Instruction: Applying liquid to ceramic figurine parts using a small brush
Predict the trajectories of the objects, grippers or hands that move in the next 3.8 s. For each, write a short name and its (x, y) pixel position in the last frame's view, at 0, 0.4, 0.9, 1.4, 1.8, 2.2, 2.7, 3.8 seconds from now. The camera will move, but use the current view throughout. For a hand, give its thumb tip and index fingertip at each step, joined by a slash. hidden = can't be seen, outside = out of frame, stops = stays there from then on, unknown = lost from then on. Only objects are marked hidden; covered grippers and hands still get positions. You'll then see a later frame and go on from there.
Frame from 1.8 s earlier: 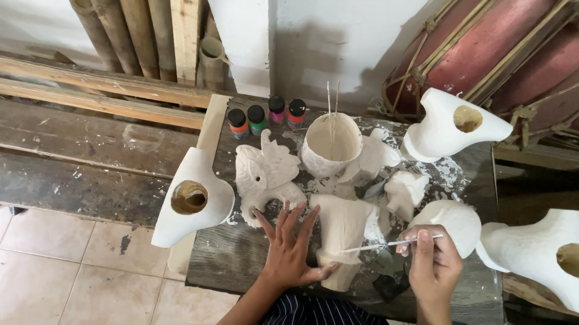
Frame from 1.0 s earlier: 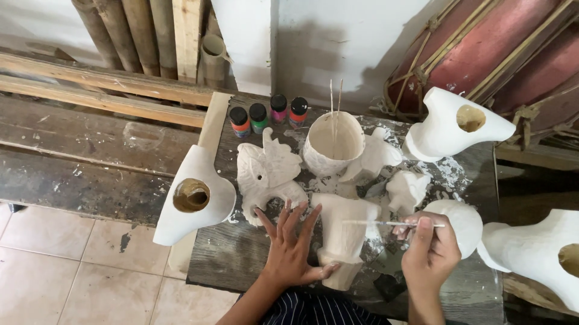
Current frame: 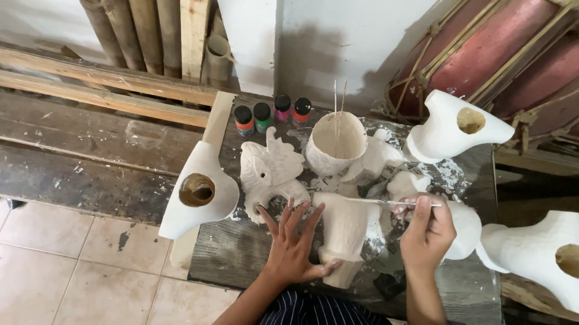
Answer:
small thin white paintbrush: (395, 202) (391, 223) (401, 223) (399, 227) (393, 239) (399, 235) (416, 163) (399, 157)
right hand: (423, 201)/(409, 203) (416, 215)/(402, 218) (432, 219)/(418, 221) (433, 225)/(419, 227) (415, 235)/(403, 236) (429, 230)/(415, 231) (460, 161)/(450, 161) (435, 153)/(420, 153)

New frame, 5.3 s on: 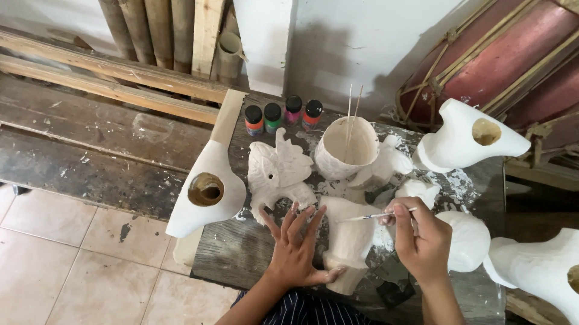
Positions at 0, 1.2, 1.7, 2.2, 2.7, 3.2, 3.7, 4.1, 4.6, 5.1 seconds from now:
small thin white paintbrush: (376, 216) (361, 201) (365, 224) (371, 232) (378, 237) (375, 220) (359, 208) (355, 202) (358, 208) (362, 216)
right hand: (398, 209)/(390, 211) (382, 199)/(374, 196) (376, 216)/(371, 219) (380, 222)/(378, 229) (395, 225)/(386, 236) (388, 214)/(379, 216) (374, 200)/(367, 204) (370, 198)/(362, 202) (376, 215)/(370, 213) (380, 227)/(371, 221)

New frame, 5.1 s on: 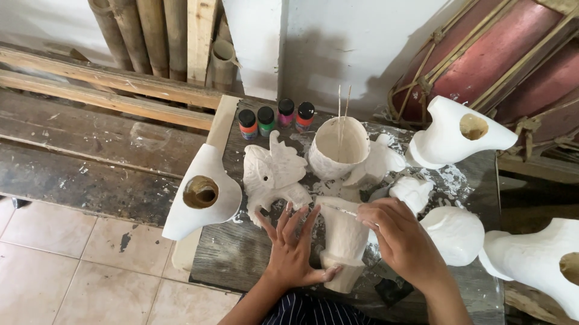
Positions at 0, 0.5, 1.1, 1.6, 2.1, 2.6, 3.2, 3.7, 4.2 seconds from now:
small thin white paintbrush: (353, 214) (352, 208) (356, 212) (363, 204) (363, 196) (378, 202) (371, 228) (358, 137) (337, 134)
right hand: (371, 224)/(362, 218) (370, 217)/(359, 210) (375, 217)/(366, 211) (374, 206)/(367, 206) (386, 195)/(379, 191) (400, 198)/(390, 196) (381, 219)/(377, 227) (363, 137)/(361, 137) (338, 131)/(334, 132)

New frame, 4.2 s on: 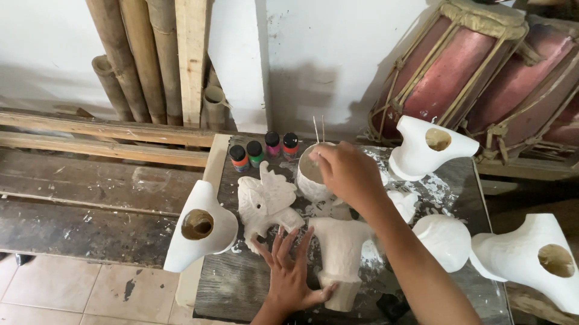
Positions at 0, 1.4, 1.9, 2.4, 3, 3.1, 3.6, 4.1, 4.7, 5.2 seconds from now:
small thin white paintbrush: (318, 161) (399, 263) (400, 254) (397, 250) (396, 238) (391, 231) (403, 267) (398, 240) (398, 260) (390, 231)
right hand: (318, 158)/(314, 159) (419, 269)/(409, 262) (424, 253)/(410, 250) (419, 254)/(409, 248) (417, 239)/(407, 232) (413, 233)/(402, 227) (425, 267)/(413, 263) (417, 239)/(409, 233) (416, 260)/(406, 260) (410, 233)/(400, 228)

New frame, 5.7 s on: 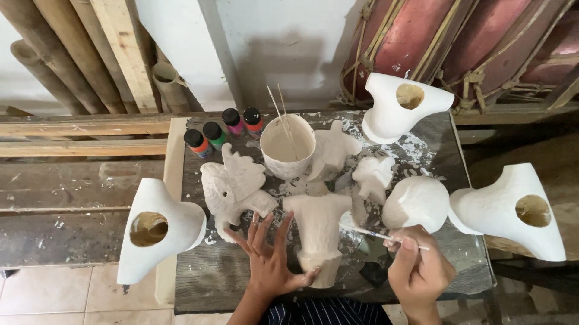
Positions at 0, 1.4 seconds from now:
small thin white paintbrush: (385, 237) (370, 248)
right hand: (407, 238)/(397, 234) (390, 240)/(377, 242)

